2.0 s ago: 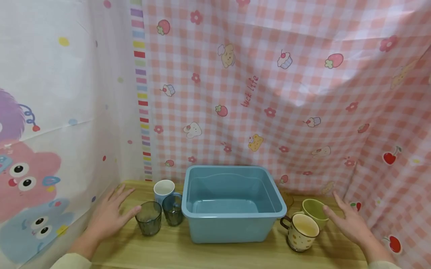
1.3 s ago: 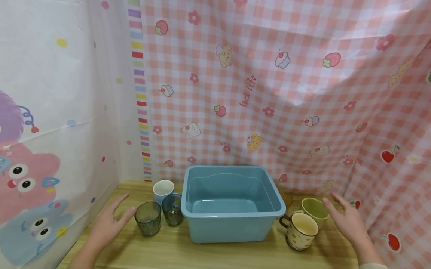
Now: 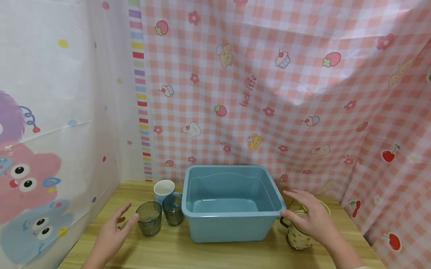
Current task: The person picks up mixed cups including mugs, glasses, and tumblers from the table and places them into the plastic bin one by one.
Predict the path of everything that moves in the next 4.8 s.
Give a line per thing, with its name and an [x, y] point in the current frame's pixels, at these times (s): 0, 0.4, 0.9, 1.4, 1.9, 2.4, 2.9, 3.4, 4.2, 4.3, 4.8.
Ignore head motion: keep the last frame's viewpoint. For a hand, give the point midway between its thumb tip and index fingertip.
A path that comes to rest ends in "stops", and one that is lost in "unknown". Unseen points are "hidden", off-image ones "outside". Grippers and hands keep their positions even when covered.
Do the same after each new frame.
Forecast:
left hand: [137, 205] [137, 209] [141, 215] [144, 220] [145, 222] [146, 223] [146, 220] [149, 214] [155, 204] stops
right hand: [279, 200] [270, 208] [269, 212] [267, 213] [268, 213] [269, 215] [270, 216] stops

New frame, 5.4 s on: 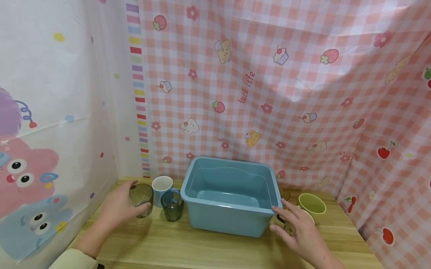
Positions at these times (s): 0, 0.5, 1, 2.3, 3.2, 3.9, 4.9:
smoky glass tumbler: [141, 200] [141, 189] [144, 182] [158, 172] [168, 169] [178, 169] [189, 170]
left hand: [146, 190] [146, 181] [149, 174] [164, 165] [173, 163] [182, 162] [194, 165]

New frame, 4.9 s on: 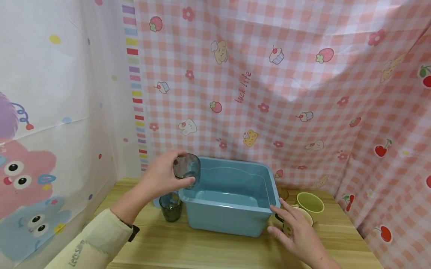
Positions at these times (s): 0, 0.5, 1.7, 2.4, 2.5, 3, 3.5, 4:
smoky glass tumbler: [187, 170] [191, 174] [199, 181] [201, 184] [201, 184] [203, 188] [204, 191] [205, 194]
left hand: [191, 165] [195, 168] [202, 174] [203, 178] [203, 179] [205, 184] [205, 187] [203, 188]

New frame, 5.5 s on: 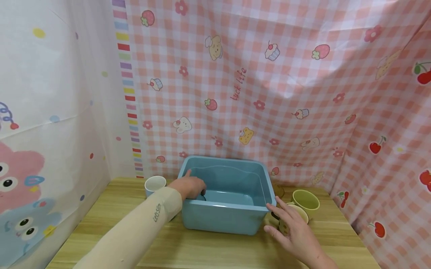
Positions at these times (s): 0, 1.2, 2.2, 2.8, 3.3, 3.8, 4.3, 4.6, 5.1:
left hand: [200, 190] [203, 173] [183, 160] [166, 162] [156, 168] [152, 173] [151, 179] [150, 182] [152, 186]

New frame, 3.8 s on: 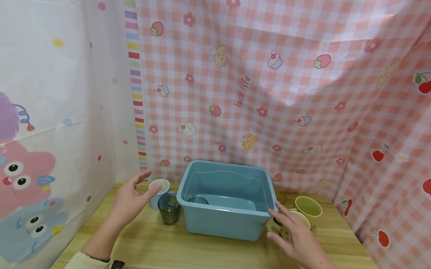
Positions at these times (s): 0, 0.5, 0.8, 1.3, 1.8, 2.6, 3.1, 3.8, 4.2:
left hand: [157, 175] [156, 181] [154, 184] [157, 188] [163, 194] [172, 199] [174, 202] stops

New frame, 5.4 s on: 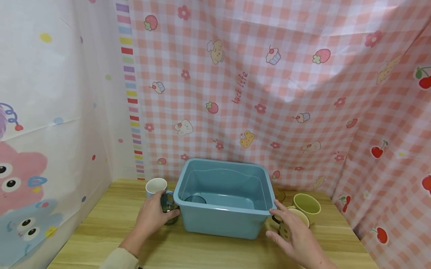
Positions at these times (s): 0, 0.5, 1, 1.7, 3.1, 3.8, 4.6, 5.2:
smoky glass tumbler: [170, 208] [169, 208] [165, 209] [159, 207] [148, 192] [148, 181] [150, 170] [159, 161]
left hand: [173, 198] [172, 198] [168, 199] [162, 196] [153, 182] [153, 172] [154, 163] [164, 155]

